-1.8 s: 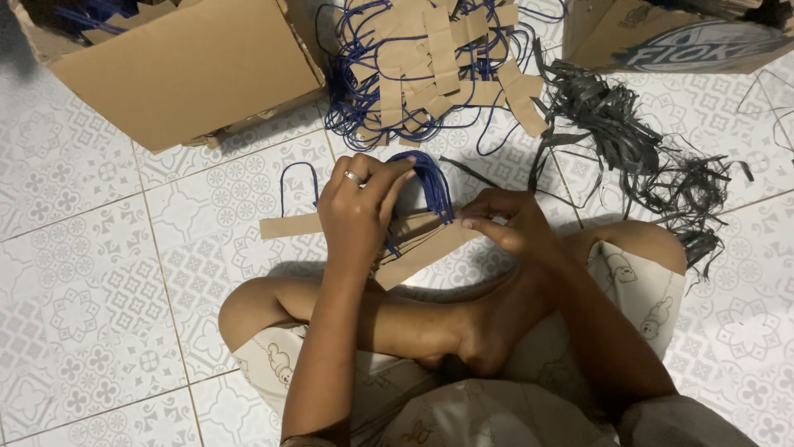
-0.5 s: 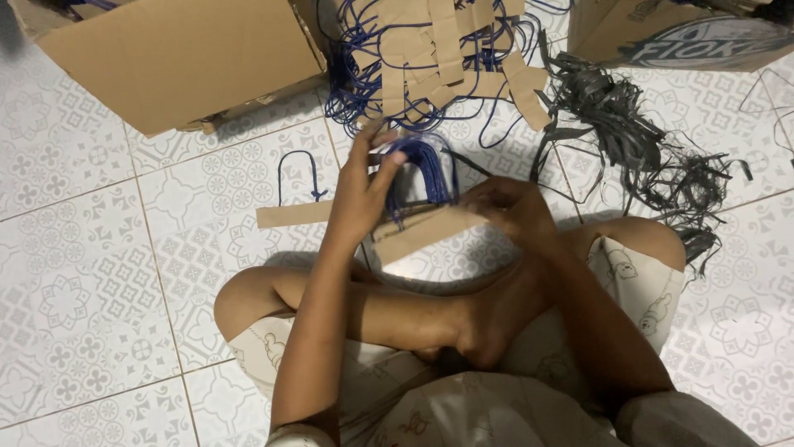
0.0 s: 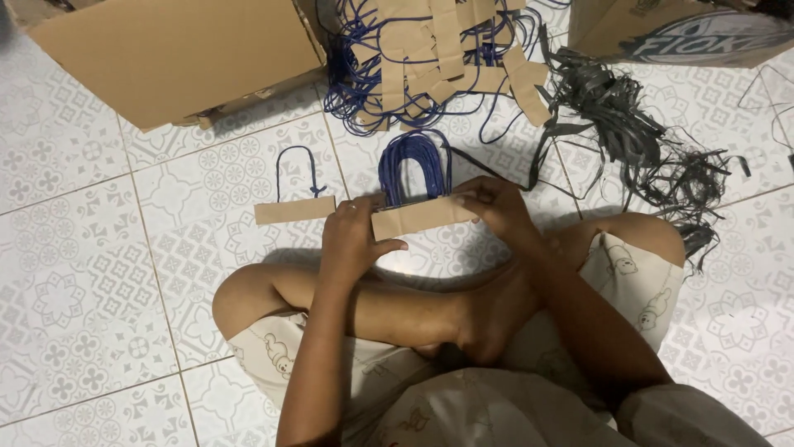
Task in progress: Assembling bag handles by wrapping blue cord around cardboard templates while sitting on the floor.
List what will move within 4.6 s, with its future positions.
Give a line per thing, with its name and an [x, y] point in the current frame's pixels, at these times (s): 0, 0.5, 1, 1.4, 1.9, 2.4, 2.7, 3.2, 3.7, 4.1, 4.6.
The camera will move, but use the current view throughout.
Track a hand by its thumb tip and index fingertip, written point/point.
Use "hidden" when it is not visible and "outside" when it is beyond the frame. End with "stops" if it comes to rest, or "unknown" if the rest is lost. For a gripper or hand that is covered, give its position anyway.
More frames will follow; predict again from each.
left hand: [407, 250]/[379, 203] [401, 242]/[377, 212] [397, 238]/[376, 213] [389, 202]/[363, 182] [355, 180]/[367, 197] [355, 181]/[365, 199] [385, 191]/[351, 181] [393, 237]/[376, 210] [378, 217]/[376, 210] [389, 236]/[373, 197] [425, 255]/[416, 203]
right hand: [457, 199]/[458, 189] [451, 204]/[449, 185] [452, 225]/[450, 193] [485, 162]/[477, 160] [460, 155]/[462, 181] [457, 158]/[459, 183] [455, 171]/[469, 160] [459, 219]/[449, 191] [462, 217]/[448, 185] [457, 224]/[448, 180] [433, 259]/[426, 204]

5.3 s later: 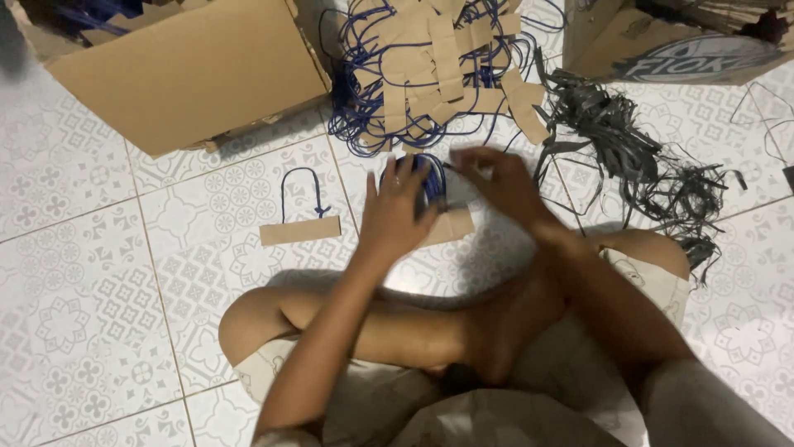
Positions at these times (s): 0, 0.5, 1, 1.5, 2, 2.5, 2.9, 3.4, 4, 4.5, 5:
blue cord handle with cardboard strip: [442, 57] [445, 66] [458, 100] [425, 220] [423, 219] [419, 217] [420, 218] [423, 217] [429, 222] stops
blue cord handle with cardboard strip: hidden hidden hidden [392, 101] [392, 101] [392, 101] [392, 101] [392, 101] [399, 98] [431, 55] [456, 105]
left hand: [443, 204]/[428, 167] [431, 109]/[429, 108] [427, 144]/[418, 145] [407, 235]/[386, 218] [453, 249]/[437, 207] [440, 250]/[421, 211] [443, 250]/[425, 216] [457, 257]/[436, 197] [411, 134]/[386, 118] [407, 109]/[391, 82] [427, 144]/[424, 136]
right hand: [450, 166]/[452, 154] [462, 87]/[468, 82] [480, 106]/[482, 99] [469, 213]/[476, 201] [465, 221]/[470, 205] [452, 238]/[450, 220] [455, 240]/[448, 215] [452, 235]/[455, 205] [419, 92]/[422, 78] [446, 48]/[449, 50] [483, 104]/[490, 88]

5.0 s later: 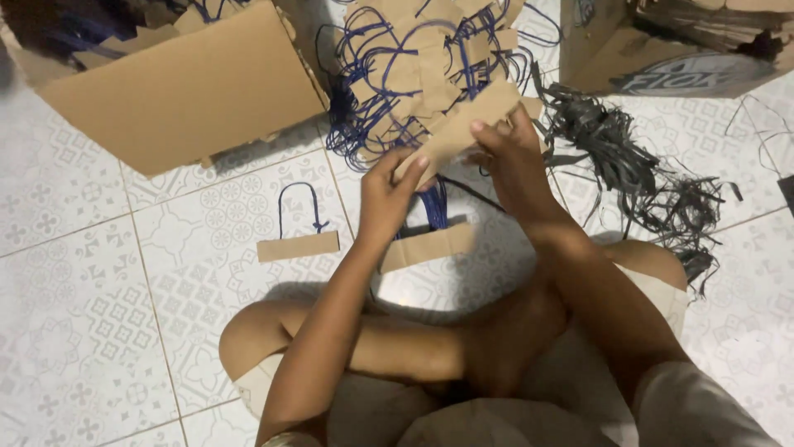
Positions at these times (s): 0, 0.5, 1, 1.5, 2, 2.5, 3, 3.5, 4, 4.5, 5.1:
blue cord handle with cardboard strip: [453, 122] [420, 221] [418, 233] [415, 233] [417, 232] [419, 230] [418, 229] [430, 246] stops
blue cord handle with cardboard strip: hidden [426, 70] [426, 70] [426, 70] [426, 70] [426, 70] [426, 70] [433, 78] [436, 74] [438, 81] [460, 94]
left hand: [424, 161]/[421, 153] [386, 235]/[381, 220] [394, 240]/[381, 225] [429, 257]/[416, 218] [437, 262]/[419, 217] [438, 258]/[420, 218] [447, 270]/[422, 219] [423, 116]/[413, 115] [425, 115]/[416, 118] [434, 121]/[431, 119] [419, 146]/[414, 122]
right hand: [480, 122]/[487, 105] [466, 199]/[464, 200] [457, 218]/[457, 213] [445, 249]/[445, 225] [447, 249]/[443, 220] [450, 257]/[445, 213] [452, 261]/[451, 212] [450, 100]/[457, 91] [432, 117]/[443, 112] [448, 106]/[463, 96] [484, 81]/[509, 63]

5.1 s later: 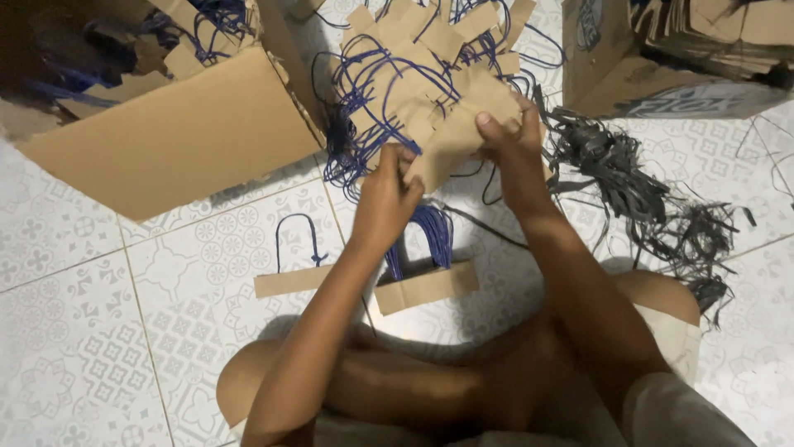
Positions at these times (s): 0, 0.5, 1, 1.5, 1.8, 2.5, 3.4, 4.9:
blue cord handle with cardboard strip: [454, 129] [428, 218] [411, 250] [412, 257] [419, 256] [418, 260] stops
left hand: [415, 181]/[409, 157] [432, 265]/[396, 215] [413, 277]/[400, 237] [415, 290]/[377, 254] [397, 283]/[373, 255] [385, 269]/[379, 255] [410, 293]/[386, 255] [433, 307]/[415, 253]
right hand: [478, 117]/[503, 96] [455, 210]/[468, 187] [447, 263]/[442, 225] [456, 259]/[453, 236] [458, 259]/[462, 237] [444, 277]/[456, 254] [452, 284]/[452, 255] [433, 316]/[430, 263]

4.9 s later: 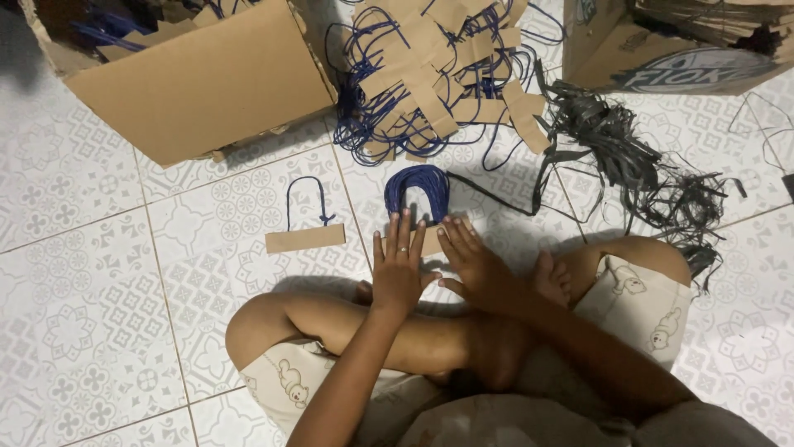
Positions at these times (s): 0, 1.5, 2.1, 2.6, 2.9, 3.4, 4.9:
blue cord handle with cardboard strip: [424, 102] [425, 182] [419, 223] [419, 226] [422, 226] stops
left hand: [438, 275]/[422, 220] [400, 195]/[404, 193] [390, 237]/[381, 243] [417, 246]/[421, 223] [451, 259]/[431, 213] [449, 252]/[426, 221] [455, 260]/[431, 217]
right hand: [438, 282]/[436, 230] [467, 184]/[474, 159] [464, 216]/[462, 209] [456, 220]/[454, 219] [457, 242]/[451, 220] [461, 250]/[454, 219] [419, 185]/[441, 158]

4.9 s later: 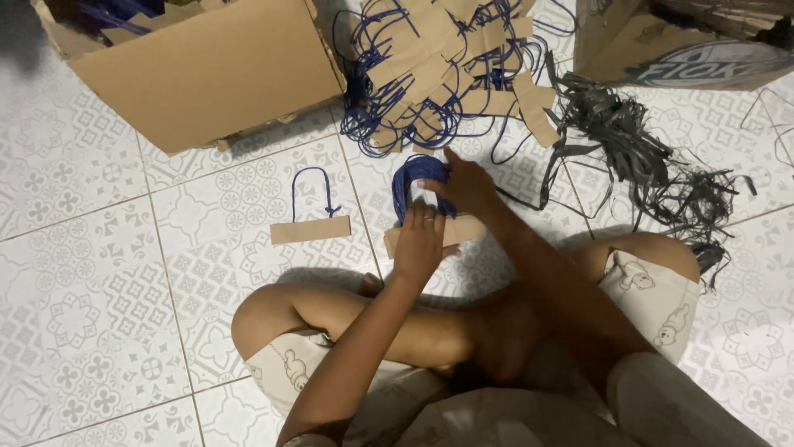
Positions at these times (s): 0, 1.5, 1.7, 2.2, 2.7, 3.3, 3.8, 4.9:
blue cord handle with cardboard strip: hidden [437, 72] [446, 125] [433, 221] [430, 224] [429, 222] [430, 220] [434, 217]
left hand: [459, 254]/[437, 210] [423, 84]/[402, 79] [440, 130]/[431, 125] [418, 224]/[400, 202] [452, 239]/[442, 209] [447, 249]/[436, 210] [450, 245]/[428, 210] [470, 211]/[437, 164]
right hand: [425, 177]/[448, 150] [461, 78]/[465, 69] [468, 131]/[472, 130] [461, 219]/[466, 203] [452, 220]/[454, 219] [460, 242]/[457, 216] [467, 244]/[459, 208] [472, 158]/[479, 148]

